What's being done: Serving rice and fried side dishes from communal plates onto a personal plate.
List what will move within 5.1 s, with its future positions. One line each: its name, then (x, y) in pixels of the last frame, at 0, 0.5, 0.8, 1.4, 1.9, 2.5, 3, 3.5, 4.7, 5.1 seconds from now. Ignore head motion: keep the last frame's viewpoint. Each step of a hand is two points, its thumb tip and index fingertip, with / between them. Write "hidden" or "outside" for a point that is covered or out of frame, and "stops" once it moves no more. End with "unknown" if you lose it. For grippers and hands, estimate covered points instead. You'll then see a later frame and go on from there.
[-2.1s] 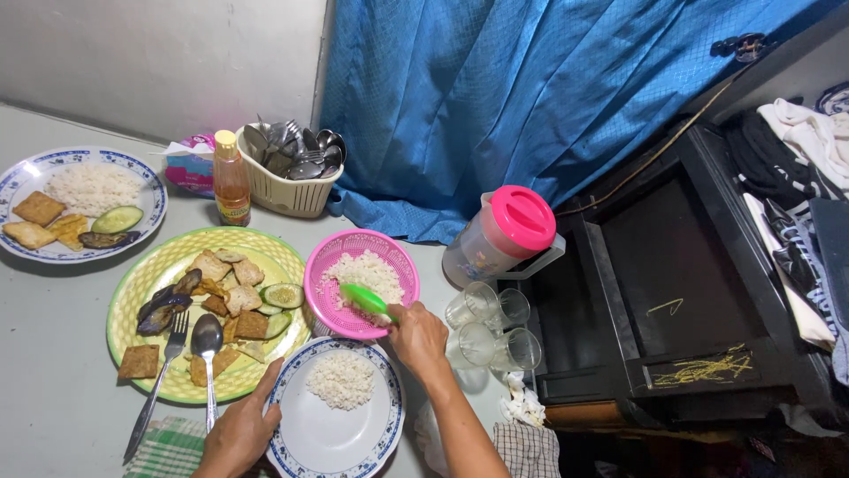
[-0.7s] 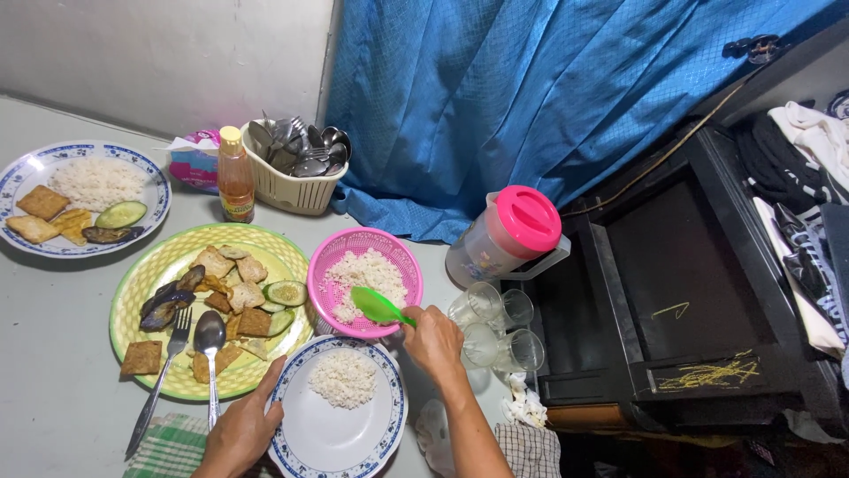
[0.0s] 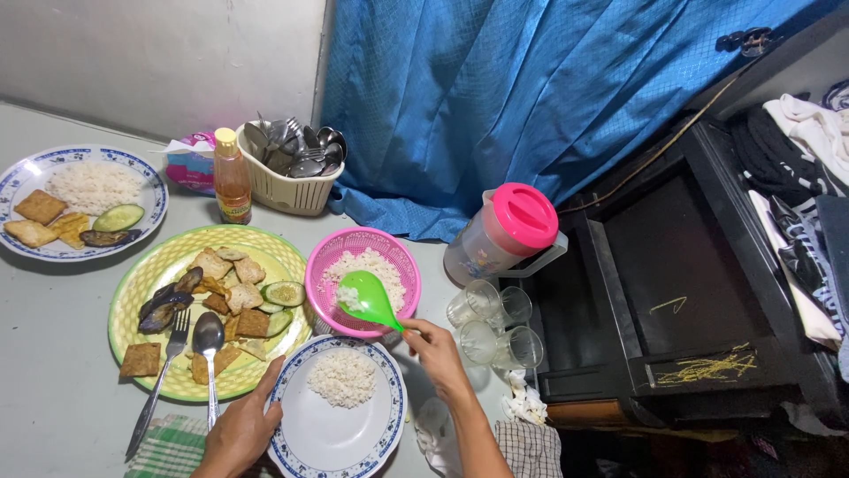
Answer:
green plastic rice paddle: (370, 300) (374, 358) (362, 374) (350, 376) (362, 367) (392, 289) (355, 287) (345, 284) (356, 300) (381, 319)
right hand: (407, 334)/(397, 318) (415, 385)/(407, 364) (406, 401)/(396, 381) (394, 404)/(384, 381) (404, 396)/(397, 373) (422, 332)/(416, 306) (389, 316)/(378, 304) (386, 300)/(370, 293) (388, 326)/(379, 321) (419, 354)/(408, 347)

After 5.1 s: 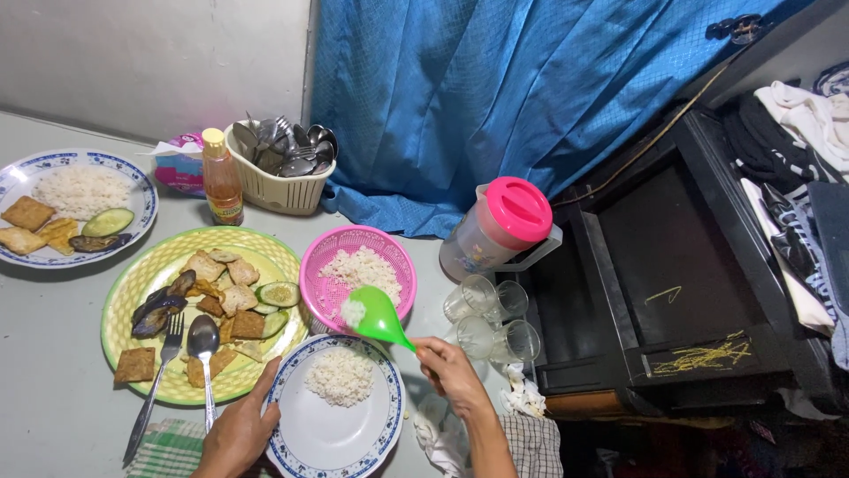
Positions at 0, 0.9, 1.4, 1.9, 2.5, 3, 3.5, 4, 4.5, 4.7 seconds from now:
green plastic rice paddle: (378, 317) (373, 359) (362, 373) (373, 366) (372, 287) (376, 293) (353, 291) (361, 303) (340, 282) (355, 294)
right hand: (418, 350)/(406, 344) (412, 393)/(406, 368) (407, 403)/(393, 382) (415, 397)/(405, 374) (395, 319)/(395, 304) (402, 320)/(397, 309) (385, 316)/(377, 303) (395, 328)/(385, 318) (379, 307)/(364, 289) (400, 312)/(378, 301)

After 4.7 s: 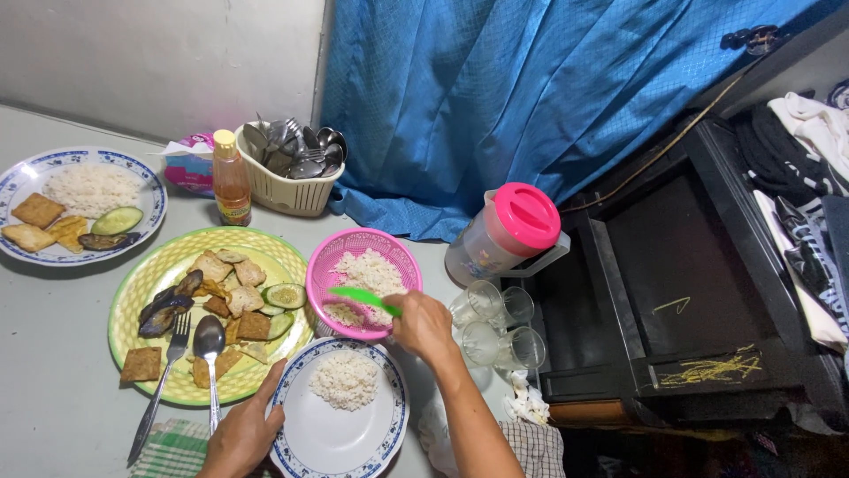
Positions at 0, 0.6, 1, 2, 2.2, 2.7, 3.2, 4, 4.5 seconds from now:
green plastic rice paddle: (361, 296) (358, 292) (382, 306) (374, 325) (378, 368) (376, 368) (382, 374) (369, 378) (371, 366)
right hand: (406, 316)/(384, 303) (391, 317)/(382, 299) (408, 318)/(408, 311) (419, 352)/(405, 342) (418, 392)/(411, 375) (414, 401)/(410, 378) (422, 408)/(413, 385) (412, 409)/(401, 388) (407, 401)/(400, 377)

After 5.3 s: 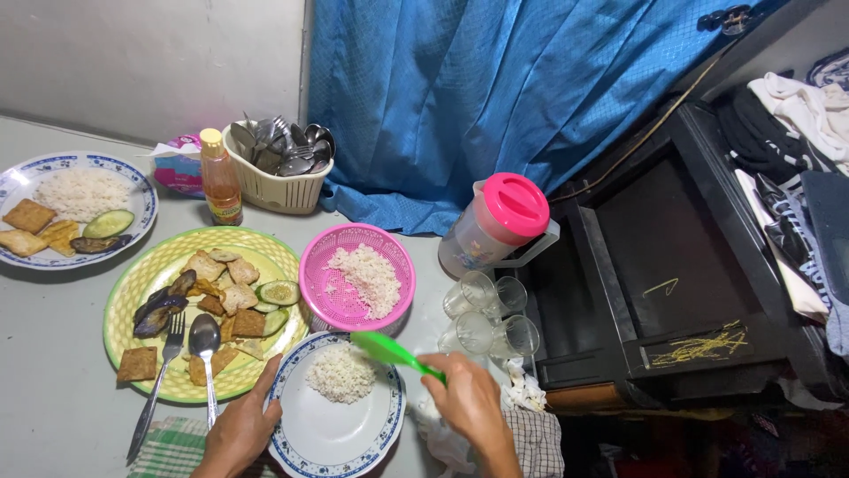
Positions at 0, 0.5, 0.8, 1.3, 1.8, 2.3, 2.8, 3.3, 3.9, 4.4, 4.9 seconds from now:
green plastic rice paddle: (387, 351) (375, 278) (363, 293) (356, 296) (355, 283) (371, 300) (344, 293) (366, 294) (367, 306) (334, 288) (331, 293)
right hand: (426, 377)/(421, 357) (396, 309)/(394, 291) (383, 315)/(382, 314) (381, 322)/(378, 306) (378, 311)/(376, 295) (403, 316)/(396, 309) (383, 319)/(366, 300) (390, 325)/(386, 312) (393, 324)/(393, 330) (365, 313)/(357, 302) (369, 318)/(361, 306)

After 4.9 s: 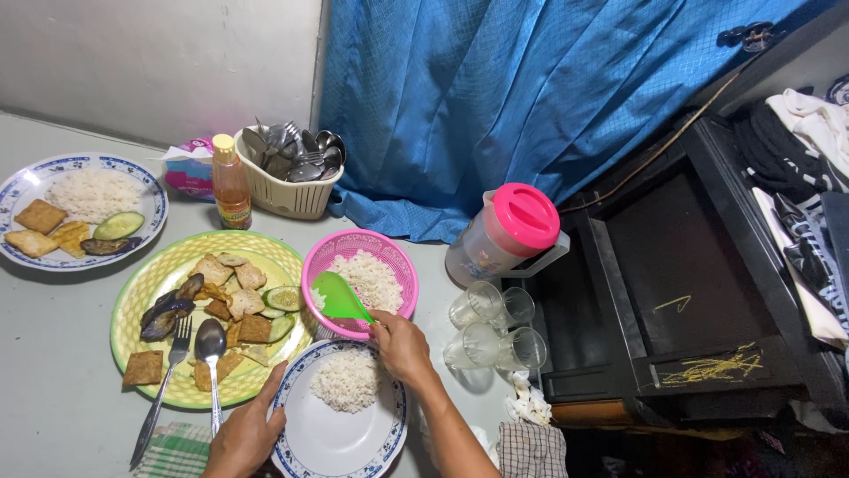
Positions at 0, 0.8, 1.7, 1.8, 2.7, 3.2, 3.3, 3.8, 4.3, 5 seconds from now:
green plastic rice paddle: (340, 297) (377, 347) (378, 369) (370, 380) (367, 364) (386, 364) (373, 366) (358, 375) (348, 392) (379, 394)
right hand: (377, 324)/(369, 311) (426, 374)/(410, 358) (421, 411)/(407, 383) (412, 418)/(401, 392) (415, 393)/(398, 372) (424, 404)/(415, 378) (418, 406)/(405, 377) (404, 413)/(390, 386) (398, 429)/(382, 403) (428, 433)/(411, 411)

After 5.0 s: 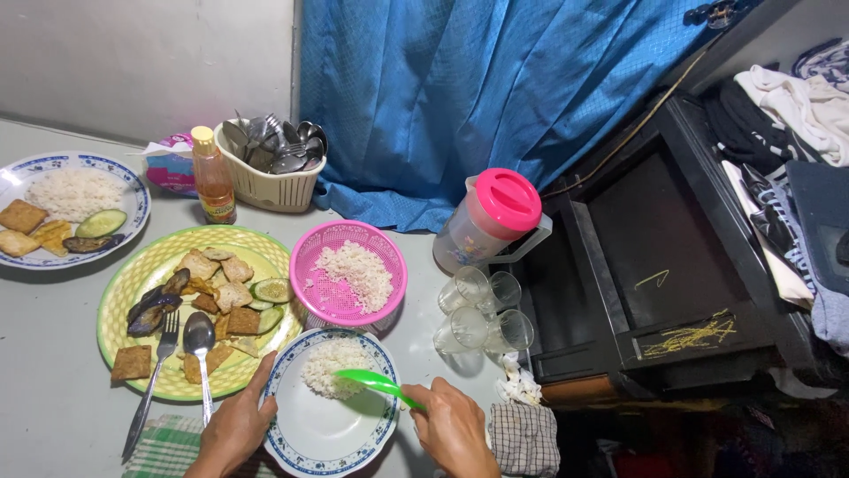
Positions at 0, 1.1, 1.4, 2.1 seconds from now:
green plastic rice paddle: (373, 381) (364, 295) stops
right hand: (420, 414)/(404, 394) (400, 322)/(388, 302) (406, 323)/(402, 298) (395, 396)/(400, 365)

